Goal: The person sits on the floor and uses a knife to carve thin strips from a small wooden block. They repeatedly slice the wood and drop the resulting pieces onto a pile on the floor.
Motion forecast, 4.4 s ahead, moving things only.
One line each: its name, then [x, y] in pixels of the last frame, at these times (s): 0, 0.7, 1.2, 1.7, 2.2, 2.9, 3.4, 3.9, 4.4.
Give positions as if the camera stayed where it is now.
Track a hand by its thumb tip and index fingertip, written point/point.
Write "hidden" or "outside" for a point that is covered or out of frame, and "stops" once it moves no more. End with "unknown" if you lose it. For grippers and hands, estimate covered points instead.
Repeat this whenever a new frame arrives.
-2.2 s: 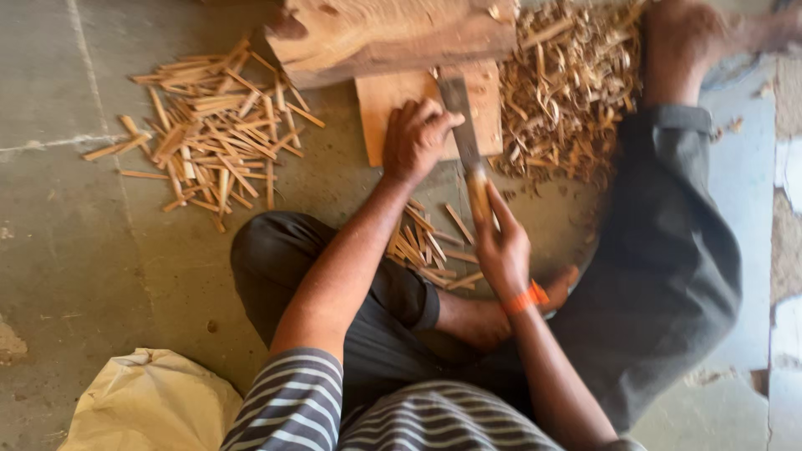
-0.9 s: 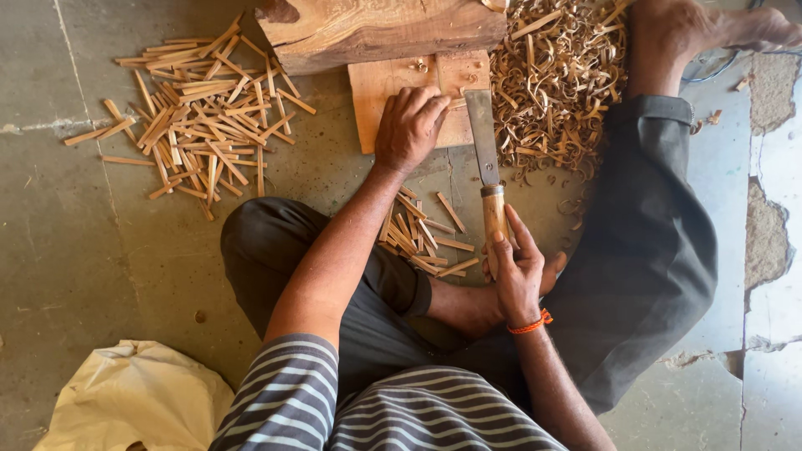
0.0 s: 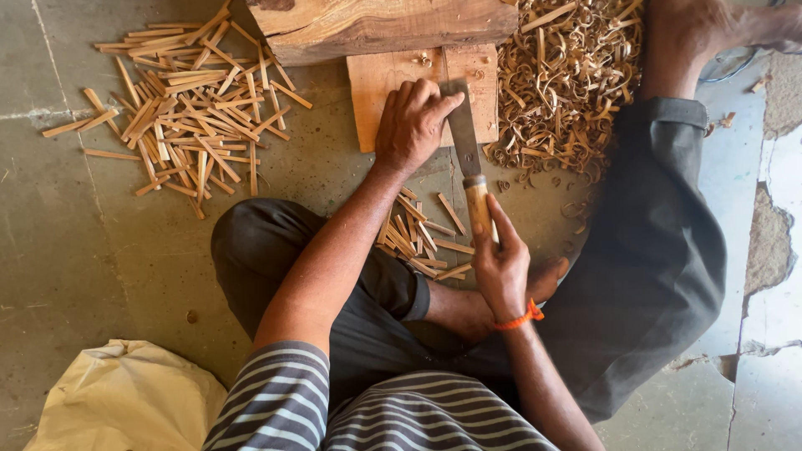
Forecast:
knife with wooden handle: [472, 173] [497, 200] [490, 206] [508, 198] [502, 201] [501, 199] [492, 201] [476, 193] [509, 151]
thin wooden stick: [445, 65] [364, 54] hidden hidden hidden hidden hidden hidden hidden
thin wooden stick: hidden hidden hidden hidden [427, 98] [442, 80] [449, 74] stops
left hand: [443, 111]/[456, 100] [354, 76]/[354, 66] [465, 70]/[464, 61] [441, 199]/[447, 200] [413, 108]/[415, 107] [444, 117]/[450, 100] [450, 111]/[458, 92] [453, 108]/[460, 108] [457, 113]/[453, 96]
right hand: [477, 229]/[490, 199] [502, 260]/[511, 230] [492, 259]/[505, 228] [521, 245]/[521, 226] [512, 247]/[513, 226] [509, 247]/[514, 224] [501, 258]/[513, 225] [480, 248]/[495, 220] [505, 206]/[518, 178]

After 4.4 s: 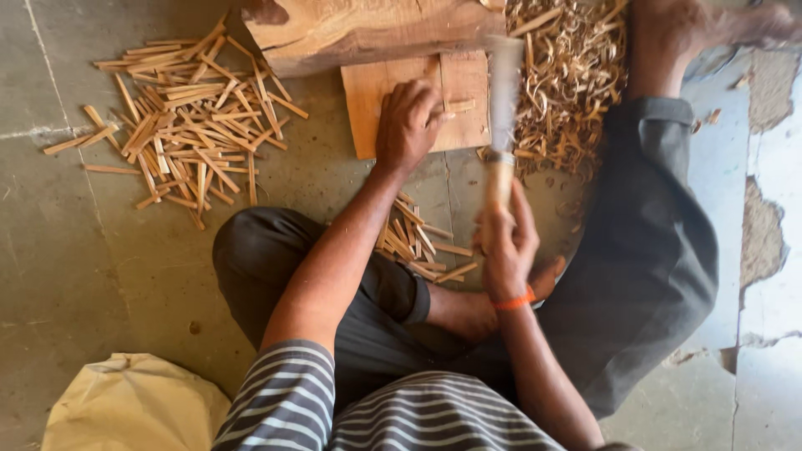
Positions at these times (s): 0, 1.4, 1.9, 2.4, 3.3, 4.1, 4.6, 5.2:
knife with wooden handle: [501, 150] [494, 194] [496, 191] [467, 160] [503, 188] [465, 147] [474, 189] [491, 184]
thin wooden stick: [441, 75] [435, 77] [439, 78] [440, 59] [437, 68] [431, 59] [434, 70] [441, 74]
left hand: [448, 111]/[444, 94] [446, 118]/[448, 94] [445, 116]/[445, 83] [440, 112]/[450, 108] [451, 116]/[445, 90] [443, 117]/[448, 110] [440, 104]/[448, 106] [448, 110]/[447, 102]
right hand: [499, 207]/[511, 178] [497, 250]/[513, 222] [498, 251]/[513, 221] [471, 219]/[485, 188] [510, 248]/[520, 218] [473, 210]/[482, 180] [481, 230]/[493, 199] [495, 241]/[507, 212]

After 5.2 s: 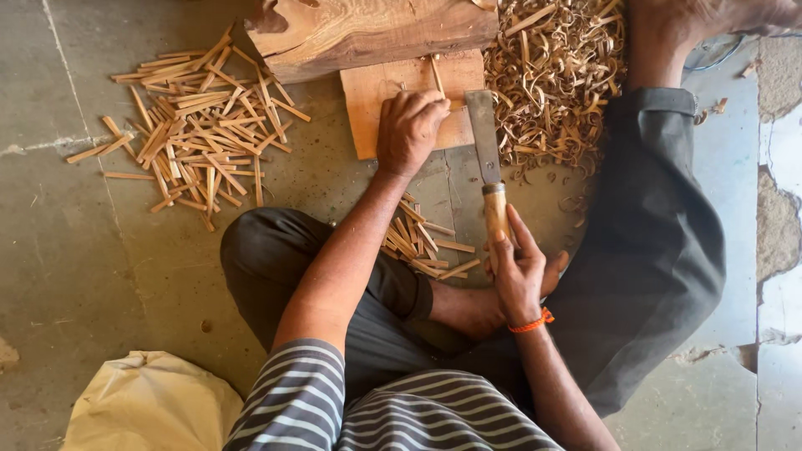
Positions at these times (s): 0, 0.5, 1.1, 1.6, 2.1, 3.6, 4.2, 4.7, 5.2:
knife with wooden handle: [491, 182] [474, 187] [463, 161] [468, 149] [488, 205] [497, 193] [498, 188] [503, 190] [506, 185]
thin wooden stick: hidden hidden hidden hidden hidden hidden hidden [421, 174] [435, 68]
left hand: [446, 113]/[444, 105] [437, 113]/[447, 101] [438, 114]/[451, 103] [447, 115]/[447, 100] [345, 99]/[347, 102] [406, 144]/[406, 139] [391, 186]/[393, 182] [413, 171]/[412, 151] [448, 105]/[448, 86]
right hand: [497, 237]/[509, 209] [484, 240]/[496, 211] [472, 212]/[484, 184] [481, 204]/[481, 180] [497, 256]/[500, 227] [506, 235]/[512, 209] [509, 230]/[513, 206] [510, 233]/[517, 210] [514, 237]/[524, 209]

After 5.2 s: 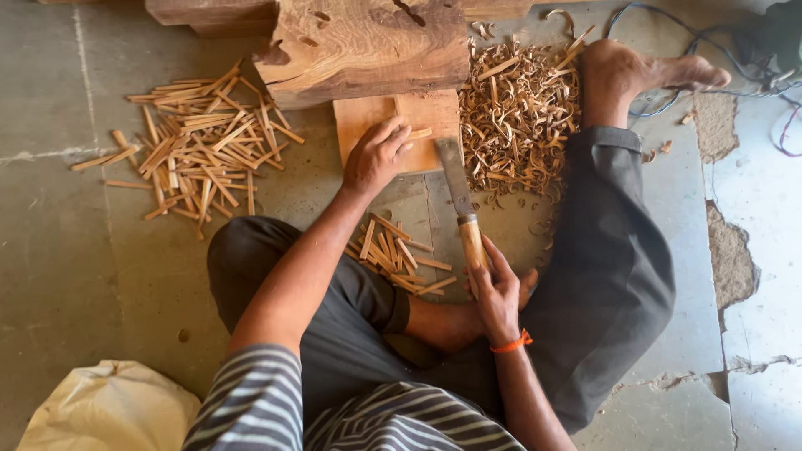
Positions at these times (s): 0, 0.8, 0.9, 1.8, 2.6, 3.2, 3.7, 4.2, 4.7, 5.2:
knife with wooden handle: [465, 213] [429, 191] [424, 184] [473, 200] [446, 216] [440, 215] [417, 174] [472, 200] [441, 209] [422, 175]
left hand: [411, 142]/[410, 124] [397, 136]/[405, 134] [394, 141]/[404, 135] [413, 146]/[408, 135] [410, 147]/[406, 128] [403, 146]/[401, 132] [402, 142]/[406, 133] [413, 146]/[405, 127] [407, 143]/[410, 134] [401, 140]/[409, 137]
right hand: [474, 261]/[484, 236] [440, 244]/[448, 220] [433, 229]/[442, 204] [481, 249]/[484, 225] [455, 265]/[465, 239] [451, 264]/[461, 238] [425, 222]/[437, 197] [477, 252]/[487, 223] [452, 259]/[462, 234] [430, 225]/[439, 198]

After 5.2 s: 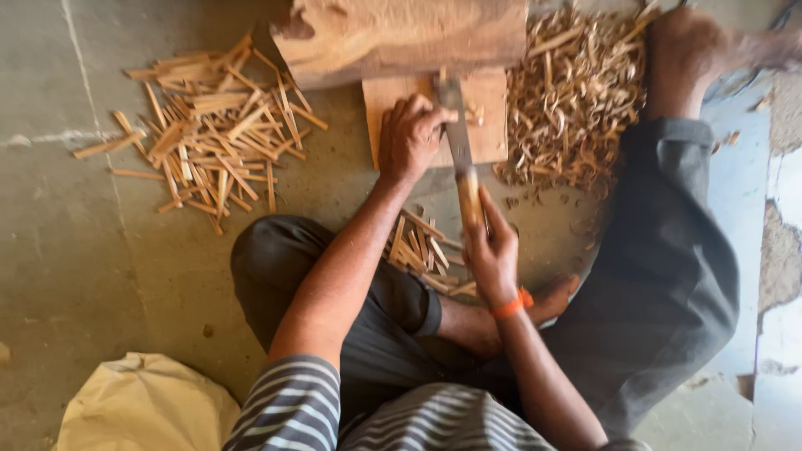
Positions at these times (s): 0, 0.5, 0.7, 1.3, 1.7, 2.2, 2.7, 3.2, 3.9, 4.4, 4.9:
knife with wooden handle: [464, 168] [506, 171] [553, 190] [477, 201] [470, 183] [499, 192] [472, 192] [459, 160] [510, 187] [471, 190] [494, 188]
thin wooden stick: [437, 83] [445, 92] [441, 92] [441, 98] [437, 91] [443, 94] [438, 96] [433, 84] [445, 95] [441, 92] [447, 108]
left hand: [440, 123]/[451, 121] [449, 129]/[450, 104] [451, 133]/[448, 113] [443, 128]/[448, 120] [436, 123]/[449, 122] [448, 138]/[447, 129] [443, 135]/[449, 127] [442, 137]/[449, 123] [451, 134]/[452, 126] [445, 128]/[447, 116] [452, 134]/[434, 91]
right hand: [470, 226]/[480, 195] [509, 220]/[518, 195] [539, 247]/[558, 220] [488, 250]/[497, 222] [476, 222]/[485, 195] [504, 252]/[515, 224] [479, 243]/[490, 214] [469, 227]/[479, 197] [510, 244]/[525, 216] [480, 240]/[491, 211] [499, 244]/[513, 217]

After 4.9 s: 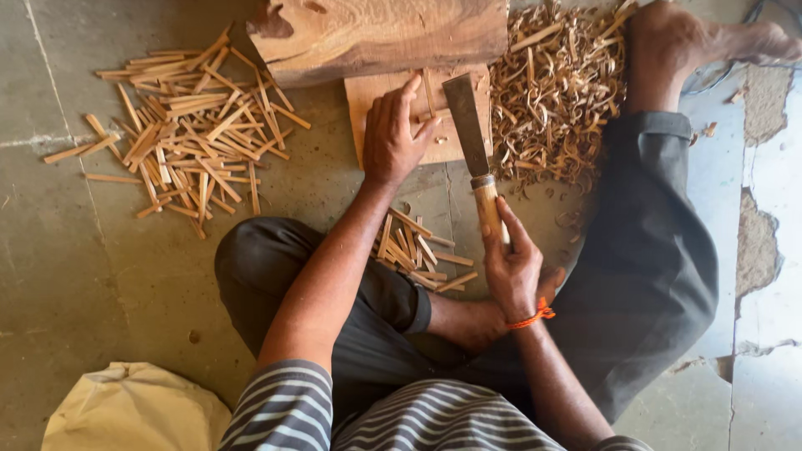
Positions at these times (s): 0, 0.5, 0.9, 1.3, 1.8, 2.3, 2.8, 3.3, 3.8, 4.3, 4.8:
knife with wooden handle: [480, 174] [527, 201] [488, 216] [489, 217] [478, 218] [479, 218] [479, 213] [480, 217] [477, 204] [469, 198] [454, 191]
small wooden support block: [436, 114] [436, 114] [436, 114] [486, 107] [428, 125] stops
thin wooden stick: [429, 93] [405, 84] hidden hidden hidden hidden hidden hidden hidden hidden hidden
thin wooden stick: hidden hidden hidden hidden hidden hidden [428, 217] [437, 209] [423, 89] stops
left hand: [435, 120]/[414, 75] [406, 100]/[401, 90] [313, 127]/[303, 114] [495, 115]/[496, 81] [402, 170]/[403, 157] [437, 233]/[436, 232] [422, 207]/[414, 180] [426, 210]/[416, 199] [424, 119]/[418, 115] [424, 120]/[423, 94] [424, 123]/[428, 118]
right hand: [487, 231]/[500, 203] [527, 260]/[542, 233] [494, 266]/[502, 238] [498, 266]/[505, 236] [500, 262]/[497, 240] [502, 256]/[490, 236] [496, 253]/[490, 233] [503, 254]/[491, 237] [483, 258]/[492, 229] [477, 252]/[488, 221] [459, 235]/[469, 205]

